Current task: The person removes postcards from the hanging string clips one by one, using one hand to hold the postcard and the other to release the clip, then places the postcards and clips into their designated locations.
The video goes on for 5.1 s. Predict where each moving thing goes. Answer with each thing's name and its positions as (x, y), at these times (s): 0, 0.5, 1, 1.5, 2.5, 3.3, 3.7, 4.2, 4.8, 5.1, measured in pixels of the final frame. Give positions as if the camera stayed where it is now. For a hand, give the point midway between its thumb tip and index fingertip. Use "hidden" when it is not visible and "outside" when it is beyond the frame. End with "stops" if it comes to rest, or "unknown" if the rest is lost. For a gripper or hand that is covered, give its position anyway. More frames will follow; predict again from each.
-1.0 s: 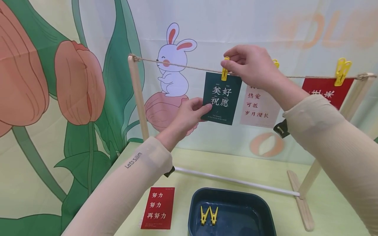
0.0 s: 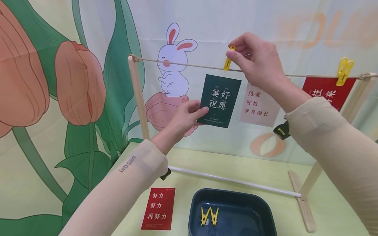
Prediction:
dark green postcard: (219, 101) (216, 106) (205, 117) (193, 134) (174, 175) (168, 197) (163, 205) (160, 209) stops
yellow clothespin: (229, 59) (231, 67) (228, 91) (226, 119) (226, 165) (228, 197) (229, 209) (227, 215) (224, 217) (223, 216)
left hand: (203, 109) (200, 113) (191, 122) (181, 137) (166, 173) (160, 191) (158, 198) (155, 200) (154, 202) (152, 202)
right hand: (221, 58) (222, 67) (219, 90) (217, 117) (216, 157) (216, 185) (218, 195) (217, 200) (215, 202) (214, 202)

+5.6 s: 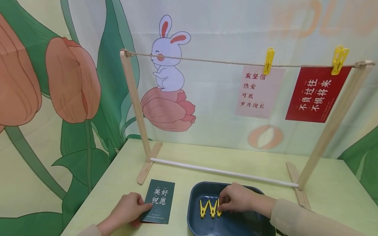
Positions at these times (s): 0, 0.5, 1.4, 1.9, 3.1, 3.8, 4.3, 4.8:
left hand: (148, 198) (147, 198) (164, 168) (186, 149) (225, 113) (234, 109) stops
right hand: (211, 199) (211, 200) (213, 179) (220, 158) (246, 100) (259, 72) (260, 63) (254, 60)

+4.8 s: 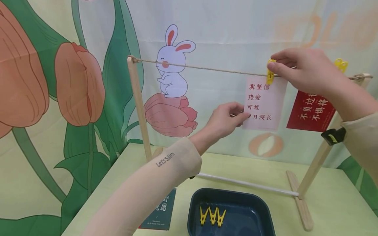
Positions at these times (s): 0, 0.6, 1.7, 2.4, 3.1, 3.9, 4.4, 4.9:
pale pink postcard: (265, 103) (262, 103) (257, 105) (244, 108) (222, 122) (198, 142) (183, 158) (172, 178)
yellow clothespin: (270, 72) (271, 73) (271, 63) (267, 70) (249, 102) (235, 147) (231, 172) (231, 198)
left hand: (238, 116) (235, 114) (232, 115) (222, 118) (203, 129) (183, 147) (171, 160) (162, 176)
right hand: (257, 69) (255, 70) (258, 62) (255, 70) (238, 102) (224, 141) (219, 162) (218, 186)

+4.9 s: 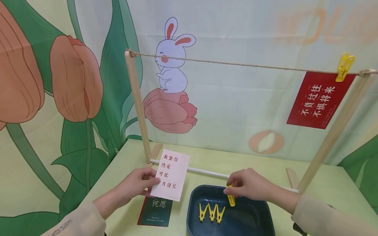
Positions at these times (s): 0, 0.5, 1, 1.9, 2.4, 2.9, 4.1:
pale pink postcard: (171, 175) (162, 192) (158, 201) (157, 203) (158, 204) (159, 204) (160, 213)
yellow clothespin: (231, 195) (232, 211) (233, 213) (230, 215) stops
left hand: (161, 173) (154, 185) (151, 192) (148, 196) (145, 198) (147, 194) (183, 154)
right hand: (217, 183) (221, 197) (223, 197) (219, 201) (219, 201) (218, 200) (230, 165)

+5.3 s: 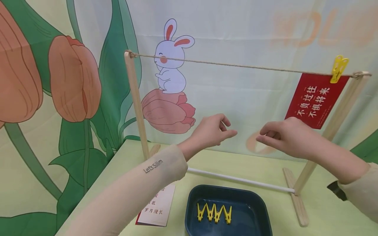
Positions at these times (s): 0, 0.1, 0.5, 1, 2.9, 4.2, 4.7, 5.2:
red postcard with two lines of text: (315, 100) (315, 100) (315, 100) (315, 100) (315, 101) (308, 99) (294, 102) (271, 105)
yellow clothespin: (338, 69) (338, 69) (338, 69) (338, 69) hidden hidden hidden (315, 84)
left hand: (223, 129) (227, 129) (239, 123) (255, 119) (283, 121) (275, 118) (264, 119) (245, 122)
right hand: (246, 139) (249, 136) (263, 119) (287, 103) unknown

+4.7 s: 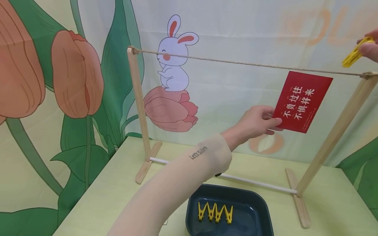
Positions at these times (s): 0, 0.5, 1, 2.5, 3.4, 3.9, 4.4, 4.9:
red postcard with two lines of text: (302, 102) (277, 105) (250, 112) (189, 152) (169, 174) (162, 183) (157, 192) hidden
yellow clothespin: hidden (324, 84) (291, 117) (240, 199) (245, 219) (242, 217) stops
left hand: (269, 120) (249, 122) (227, 127) (177, 160) (159, 179) (154, 186) (149, 194) unknown

